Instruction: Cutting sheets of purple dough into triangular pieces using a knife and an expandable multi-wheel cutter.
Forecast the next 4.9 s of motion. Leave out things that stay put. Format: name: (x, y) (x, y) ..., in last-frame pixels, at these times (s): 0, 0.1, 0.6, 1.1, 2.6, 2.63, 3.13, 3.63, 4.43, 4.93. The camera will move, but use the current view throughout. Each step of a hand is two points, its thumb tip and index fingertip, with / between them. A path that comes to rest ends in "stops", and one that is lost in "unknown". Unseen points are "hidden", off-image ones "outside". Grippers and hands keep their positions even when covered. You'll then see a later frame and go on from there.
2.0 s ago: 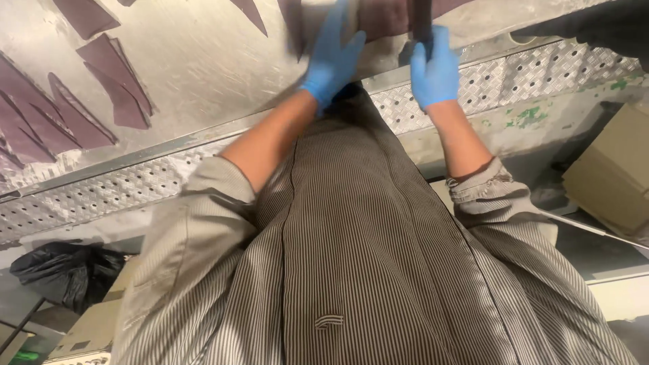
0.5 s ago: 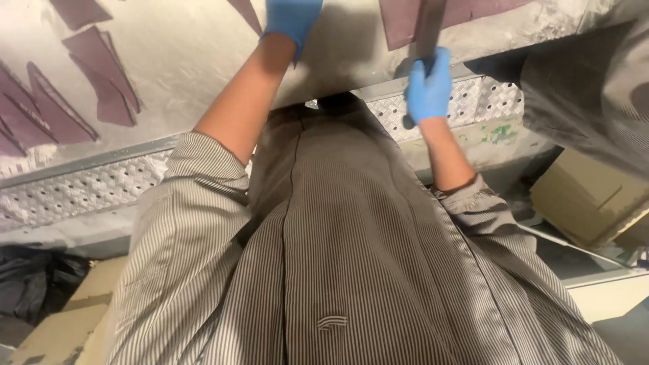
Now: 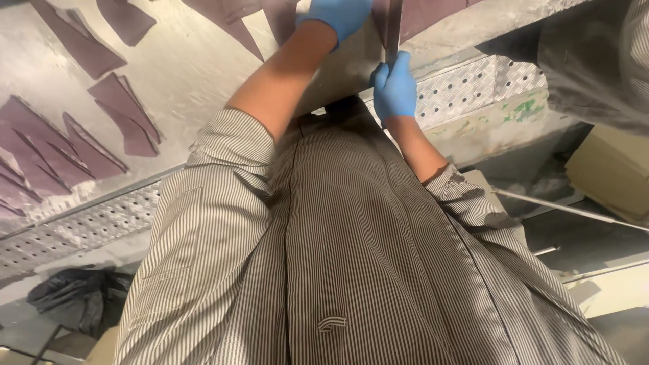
large black-handled knife: (392, 35) (395, 35) (398, 27) (437, 21) (455, 13) (452, 13) (445, 16) (462, 5) outside outside
right hand: (386, 67)/(391, 59) (386, 63)/(394, 61) (396, 54)/(406, 45) (441, 51)/(447, 41) (449, 43)/(458, 33) (446, 44)/(455, 33) (437, 45)/(448, 38) (467, 39)/(477, 31) (480, 30)/(487, 26) (471, 29)/(484, 20)

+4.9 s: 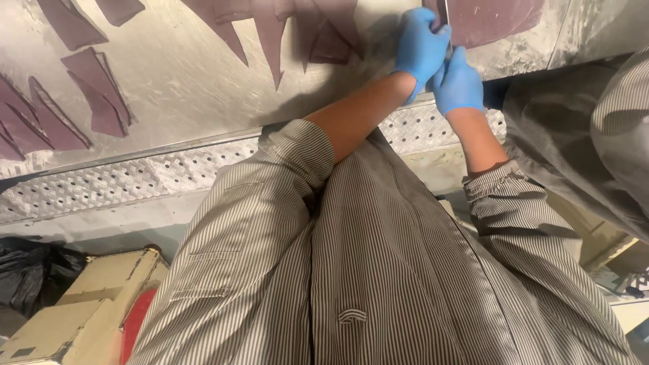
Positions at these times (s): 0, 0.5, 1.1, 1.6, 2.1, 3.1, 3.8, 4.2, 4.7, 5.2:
large black-handled knife: (446, 22) (486, 2) outside outside outside outside outside outside outside (354, 51)
purple dough sheet: (492, 20) (492, 20) (492, 20) (492, 20) (492, 20) (492, 20) outside outside (306, 20) (305, 42)
bunch of purple dough scraps: (329, 34) (329, 34) (329, 34) outside hidden hidden hidden hidden hidden hidden
left hand: (444, 27)/(432, 22) outside (260, 34)/(248, 37) outside outside (363, 35)/(359, 30) (476, 8)/(450, 11) (468, 3)/outside (283, 39)/(278, 38) (263, 40)/(266, 27)
right hand: (439, 63)/(452, 57) (470, 37)/(471, 34) outside outside outside (416, 15)/outside (488, 66)/(498, 58) (504, 72)/(515, 63) (382, 78)/(381, 45) (326, 80)/(331, 69)

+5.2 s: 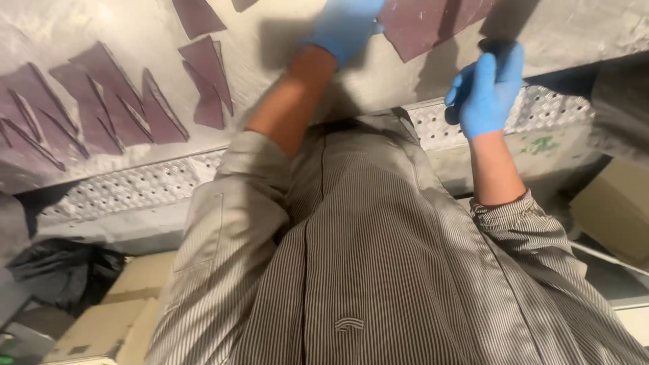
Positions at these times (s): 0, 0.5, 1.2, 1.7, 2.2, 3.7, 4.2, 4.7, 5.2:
large black-handled knife: (505, 25) (419, 42) (407, 30) (429, 28) (449, 15) (486, 6) (460, 17) (460, 8) outside
purple dough sheet: (431, 20) outside stops
purple dough triangle: hidden hidden hidden (391, 15) (344, 3) stops
left hand: (377, 20)/(381, 6) (378, 14)/(363, 18) (380, 12)/(367, 5) (386, 3)/outside (415, 51)/(403, 29) unknown
right hand: (484, 56)/(486, 45) (412, 70)/(422, 61) (402, 68)/(414, 63) (429, 73)/(431, 66) (457, 48)/(465, 37) (480, 36)/(487, 23) (453, 46)/(464, 33) (451, 41)/(465, 32) (541, 22)/(551, 13)

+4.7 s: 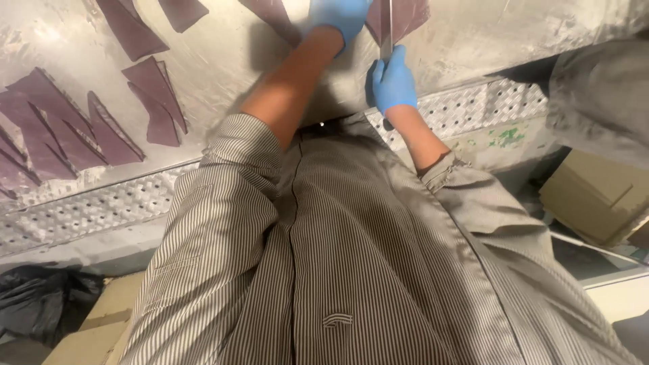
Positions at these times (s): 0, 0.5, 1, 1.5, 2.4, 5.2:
large black-handled knife: (386, 30) (463, 12) (411, 15) (405, 7) outside outside
purple dough sheet: (401, 18) (401, 18) (400, 15) (382, 4) stops
left hand: outside/(360, 2) (344, 20)/(344, 14) (384, 48)/(383, 21) (383, 42)/(385, 18) (368, 78)/(350, 49) (337, 185)/(330, 178)
right hand: (380, 61)/(392, 51) (452, 42)/(460, 33) (419, 40)/(425, 32) (417, 36)/(427, 31) outside unknown

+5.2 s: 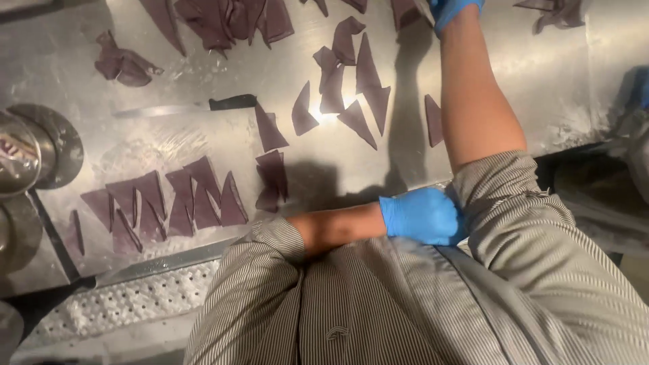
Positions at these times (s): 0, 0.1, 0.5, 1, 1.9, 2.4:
crumpled purple dough piece: hidden hidden (366, 127) (161, 88) hidden hidden
left hand: (449, 225)/(441, 221) (447, 210)/(439, 208) (376, 128)/(378, 112) (137, 78)/(154, 85) (183, 45)/(182, 58) (256, 113)/(266, 96)

